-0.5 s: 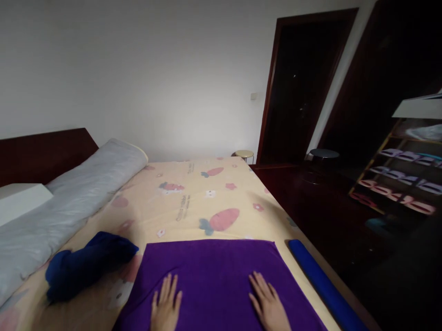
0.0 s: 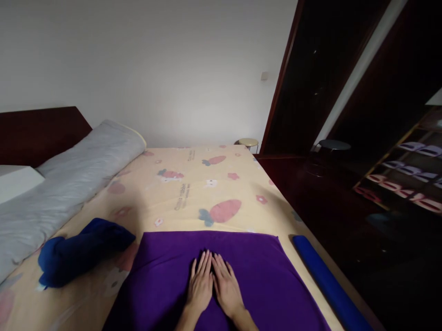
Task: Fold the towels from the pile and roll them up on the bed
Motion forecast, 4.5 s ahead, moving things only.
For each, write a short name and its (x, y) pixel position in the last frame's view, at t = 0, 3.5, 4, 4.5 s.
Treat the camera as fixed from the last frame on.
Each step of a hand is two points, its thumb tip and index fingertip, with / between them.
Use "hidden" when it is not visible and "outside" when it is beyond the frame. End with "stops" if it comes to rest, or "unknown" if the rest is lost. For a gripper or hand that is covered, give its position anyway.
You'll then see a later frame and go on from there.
purple towel: (213, 285) (217, 312) (215, 307) (216, 306)

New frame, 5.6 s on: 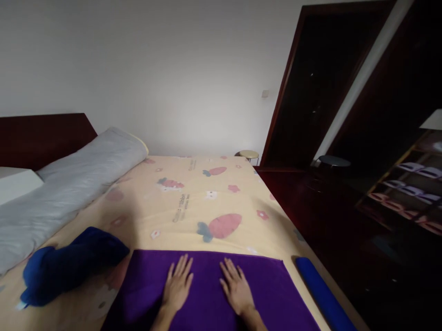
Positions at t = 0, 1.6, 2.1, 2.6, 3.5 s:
purple towel: (207, 299) (211, 314) (214, 312) (228, 281) outside
left hand: (189, 277)/(192, 260) (216, 262)/(217, 249) (214, 254)/(214, 253) (187, 198)/(185, 201) unknown

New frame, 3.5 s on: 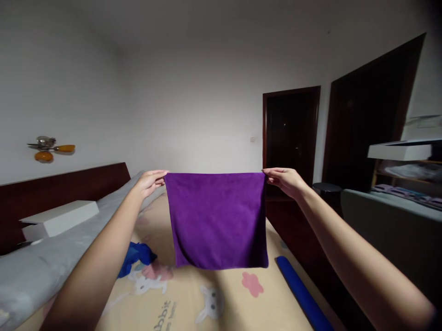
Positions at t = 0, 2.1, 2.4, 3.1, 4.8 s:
purple towel: (218, 219) (216, 294) (216, 303) (216, 293) (218, 265)
left hand: (169, 174)/(168, 173) outside outside outside/(178, 313) (220, 301)/(220, 283)
right hand: (261, 171)/(263, 171) outside outside outside/(268, 320) (223, 298)/(222, 281)

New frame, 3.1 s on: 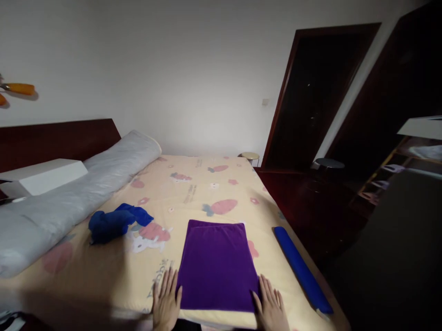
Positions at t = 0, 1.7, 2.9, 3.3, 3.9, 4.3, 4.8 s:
purple towel: (218, 265) (219, 236) (218, 259) stops
left hand: (176, 288)/(176, 270) (216, 259)/(216, 245) unknown
right hand: (255, 295)/(259, 277) (219, 257)/(219, 244) unknown

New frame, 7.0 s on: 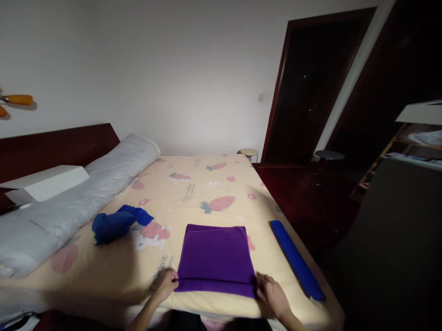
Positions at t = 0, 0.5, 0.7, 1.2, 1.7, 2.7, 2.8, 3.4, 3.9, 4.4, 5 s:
right hand: (261, 287)/(255, 280) (258, 291)/(247, 282) (231, 299)/(221, 280) (239, 301)/(237, 281) (229, 294)/(230, 275) (257, 299)/(248, 286) (258, 296)/(248, 288) (223, 289)/(218, 277) (249, 278)/(245, 272) (235, 279)/(229, 264) (242, 290)/(232, 273)

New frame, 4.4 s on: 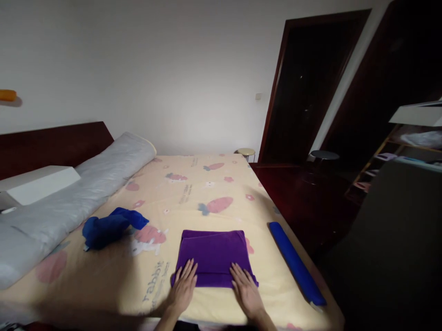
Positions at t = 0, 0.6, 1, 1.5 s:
left hand: (194, 278)/(198, 264) (188, 290)/(195, 273) (195, 292)/(210, 273) (182, 287)/(191, 269)
right hand: (233, 284)/(227, 269) (241, 296)/(231, 278) (231, 289)/(222, 276) (247, 288)/(238, 270)

